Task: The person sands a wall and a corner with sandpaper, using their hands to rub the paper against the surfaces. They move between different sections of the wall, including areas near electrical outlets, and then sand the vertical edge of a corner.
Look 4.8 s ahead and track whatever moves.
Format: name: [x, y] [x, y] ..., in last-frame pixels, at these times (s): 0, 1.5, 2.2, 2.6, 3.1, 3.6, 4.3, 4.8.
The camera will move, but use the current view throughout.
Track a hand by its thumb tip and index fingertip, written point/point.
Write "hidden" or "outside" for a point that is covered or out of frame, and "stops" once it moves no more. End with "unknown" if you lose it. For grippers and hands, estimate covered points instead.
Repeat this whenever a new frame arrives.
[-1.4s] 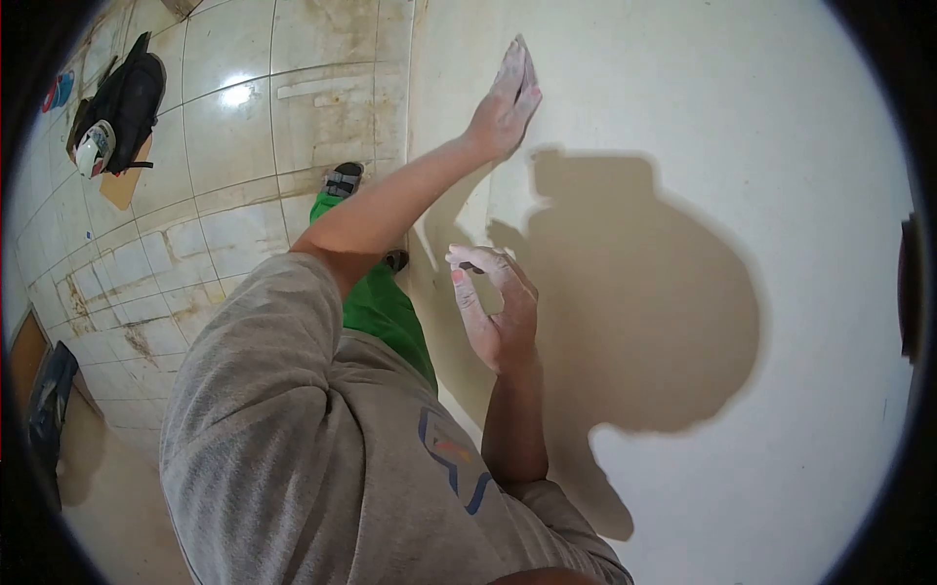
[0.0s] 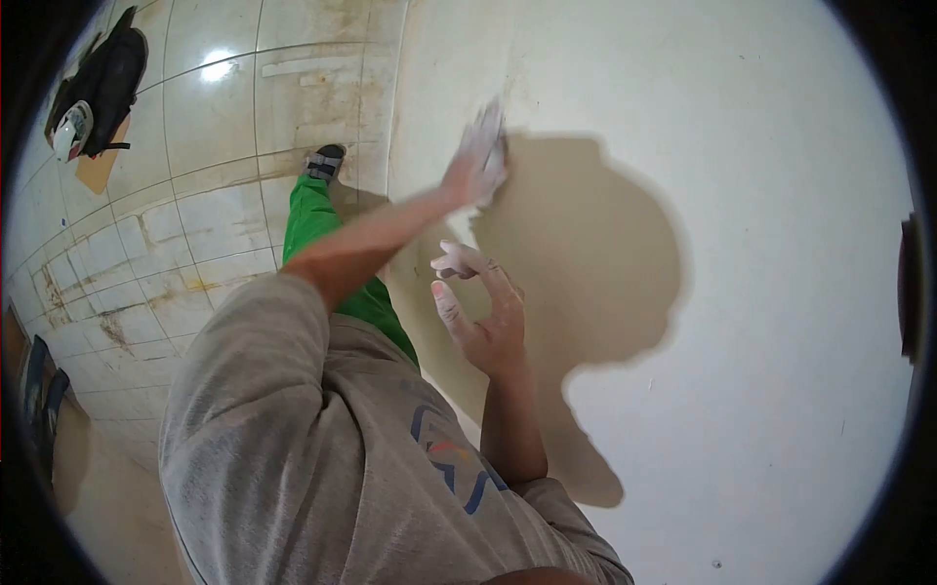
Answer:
folded sheet of sandpaper: [498, 132] [495, 223] [550, 19] [537, 63] [506, 219] [500, 355] [424, 516] [410, 537]
left hand: [503, 151]/[494, 113] [492, 275]/[486, 234] [541, 23]/[549, 0] [525, 85]/[531, 38] [519, 232]/[507, 214] [485, 345]/[490, 350] [412, 501]/[422, 501] [405, 536]/[408, 537]
right hand: [440, 285]/[451, 244] [493, 272]/[488, 256] [512, 288]/[509, 276] [506, 305]/[503, 291] [500, 386]/[500, 370] [454, 485]/[453, 479] [426, 529]/[442, 530] [402, 572]/[410, 582]

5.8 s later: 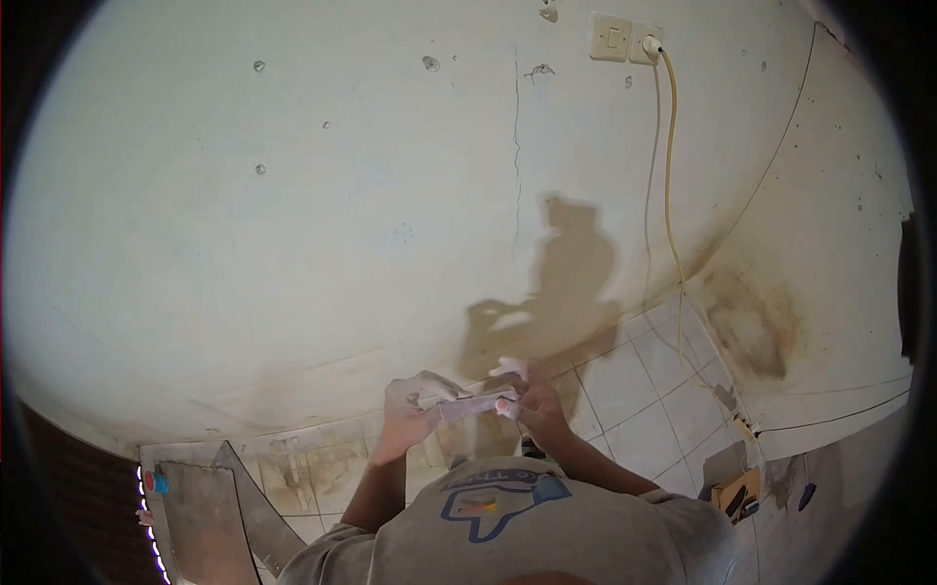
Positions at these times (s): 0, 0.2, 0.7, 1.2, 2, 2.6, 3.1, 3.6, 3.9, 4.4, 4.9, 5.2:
folded sheet of sandpaper: [473, 407] [479, 408] [499, 392] [538, 371] [592, 355] [581, 357] [556, 61] [548, 76] [549, 71] [520, 98] [562, 74] [560, 69]
left hand: [451, 404]/[453, 400] [456, 408]/[462, 400] [492, 404]/[498, 382] [546, 386]/[541, 364] [582, 363]/[592, 369] [590, 386]/[596, 372] [434, 301]/[464, 292] [435, 303]/[464, 299] [437, 303]/[463, 300] [436, 288]/[463, 287] [461, 273]/[484, 274] [466, 267]/[486, 267]
right hand: [501, 394]/[501, 375] [504, 409]/[498, 398] [519, 395]/[518, 391] [550, 369]/[550, 365] [612, 399]/[612, 328] [600, 393]/[586, 342] [543, 90]/[572, 58] [543, 95]/[572, 79] [548, 75]/[566, 56] [544, 99]/[538, 77] [567, 87]/[555, 66] [571, 76]/[569, 52]

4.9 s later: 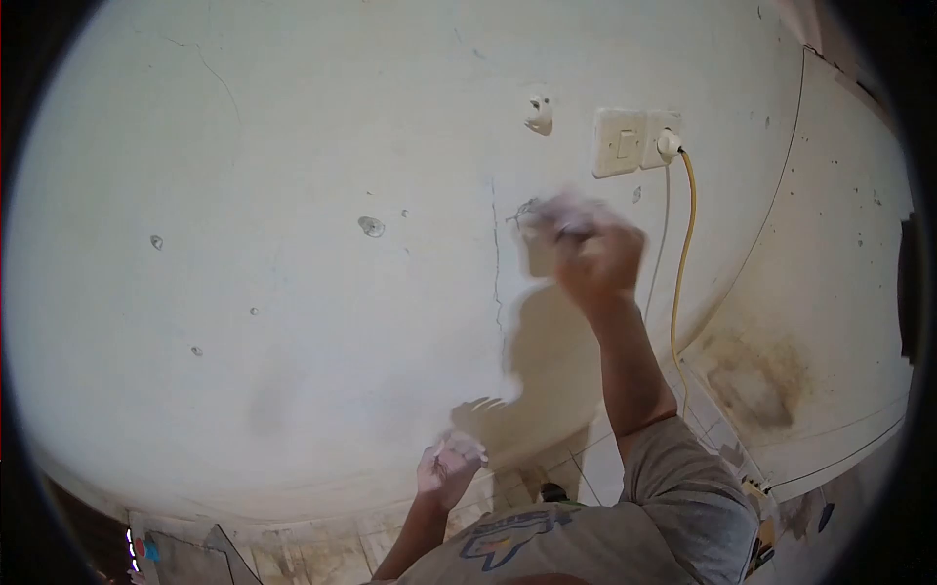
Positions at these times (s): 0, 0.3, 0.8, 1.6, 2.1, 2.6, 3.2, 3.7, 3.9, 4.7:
folded sheet of sandpaper: [556, 216] [553, 211] [599, 224] [537, 400] [570, 376] [554, 362] [619, 237] [538, 334] [630, 212] [656, 389]
left hand: [439, 444]/[464, 441] [443, 437]/[467, 433] [468, 431]/[492, 427] [525, 423]/[527, 405] [570, 400]/[557, 378] [556, 379]/[549, 364] [474, 454]/[520, 445] [405, 468]/[429, 470] [412, 463]/[435, 470] [610, 402]/[603, 363]
right hand: [563, 235]/[547, 206] [567, 216]/[567, 186] [590, 227]/[594, 197] [537, 422]/[524, 379] [569, 405]/[565, 341] [573, 397]/[561, 365] [608, 271]/[606, 233] [562, 375]/[547, 340] [582, 267]/[575, 257] [658, 407]/[642, 383]

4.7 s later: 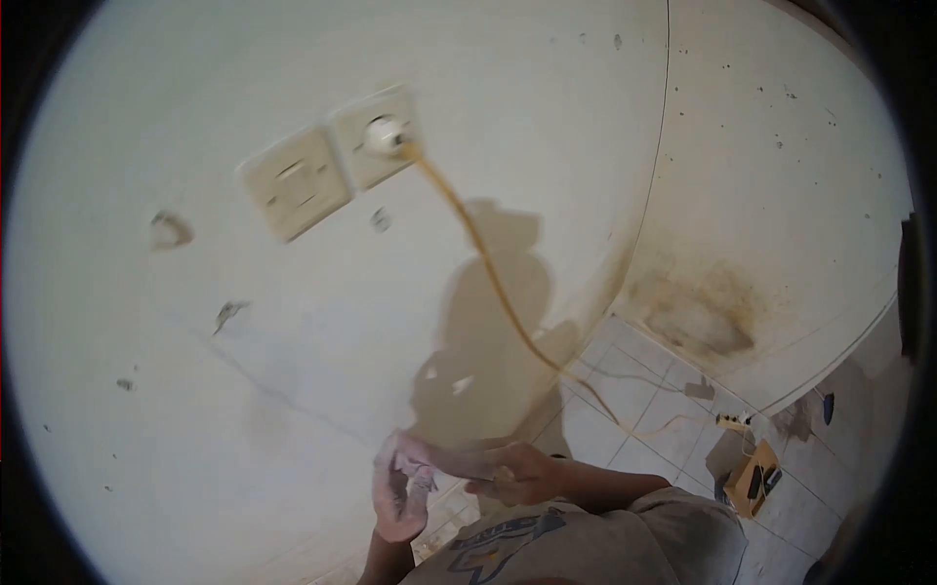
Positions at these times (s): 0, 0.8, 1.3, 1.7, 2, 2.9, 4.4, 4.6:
folded sheet of sandpaper: [461, 462] [608, 54] [548, 29] [373, 18] [398, 59] [412, 18] [378, 43] [395, 40]
left hand: [430, 470]/[407, 430] [652, 301]/[657, 284] [596, 334]/[613, 318] [547, 337]/[563, 322] [478, 336]/[497, 315] [325, 53]/[322, 106] [318, 61]/[311, 116] [318, 67]/[311, 118]
right hand: [470, 483]/[437, 461] [597, 54]/[603, 33] [533, 45]/[536, 18] [394, 43]/[355, 19] [431, 99]/[395, 76] [415, 65]/[371, 32] [408, 135]/[353, 89] [441, 99]/[387, 77]

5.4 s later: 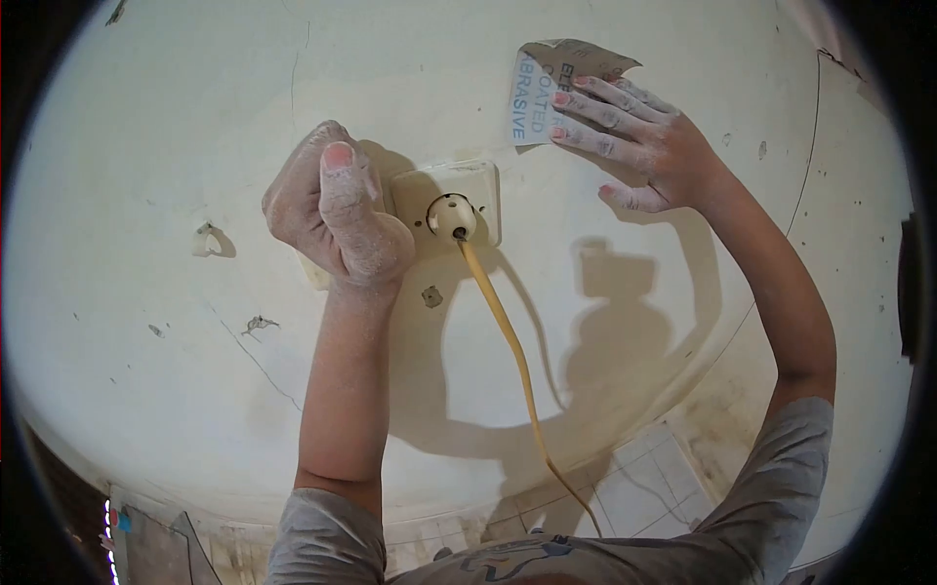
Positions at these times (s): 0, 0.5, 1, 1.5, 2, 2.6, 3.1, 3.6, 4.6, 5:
folded sheet of sandpaper: [559, 85] [537, 60] [666, 293] [667, 401] [621, 448] [569, 492] [592, 467] [653, 439] [675, 361] [641, 448]
left hand: [334, 145]/[346, 202] [365, 129]/[361, 196] [394, 122]/[378, 179] [603, 459]/[604, 454] [577, 494]/[571, 490] [555, 504]/[543, 473] [581, 472]/[583, 437] [650, 436]/[658, 414] [612, 418]/[614, 443] [616, 476]/[612, 479]
right hand: [609, 174]/[556, 131] [546, 108]/[514, 67] [657, 318]/[659, 295] [665, 417]/[661, 428] [639, 451]/[638, 474] [592, 486]/[583, 489] [639, 451]/[652, 457] [666, 446]/[701, 398] [676, 365]/[678, 356] [642, 450]/[636, 438]

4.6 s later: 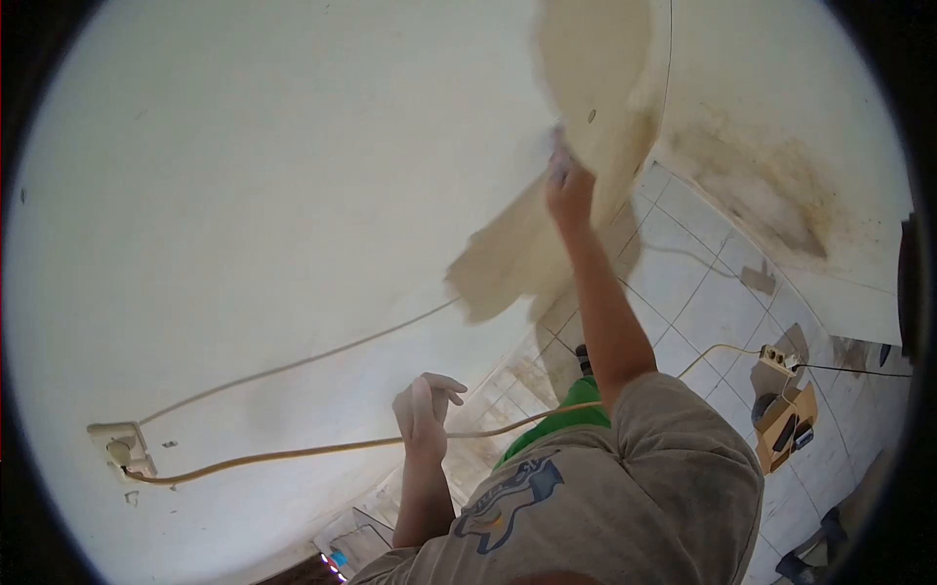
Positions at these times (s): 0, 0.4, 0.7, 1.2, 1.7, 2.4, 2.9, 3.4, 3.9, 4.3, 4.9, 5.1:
folded sheet of sandpaper: [559, 152] [538, 341] [537, 473] [437, 575] [528, 522] [465, 524] [293, 495] [312, 455] [305, 452] [289, 492] [319, 448] [290, 477]
left hand: [414, 376]/[457, 386] [423, 478]/[434, 470] [423, 562]/[424, 556] outside/[430, 564] [548, 549]/[511, 527] [453, 535]/[460, 524] [301, 496]/[291, 497] [321, 451]/[310, 454] [311, 446]/[301, 449] [288, 488]/[284, 494] [327, 441]/[312, 444] [295, 467]/[283, 472]
right hand: [563, 158]/[562, 142] [539, 345]/[522, 329] [535, 485]/[536, 460] [441, 579]/[436, 568] [538, 524]/[527, 512] [474, 529]/[490, 517] [400, 496]/[398, 494] [339, 475]/[342, 474] [318, 459]/[325, 463] [323, 455]/[329, 455] [336, 464]/[330, 456] [329, 472]/[325, 469]

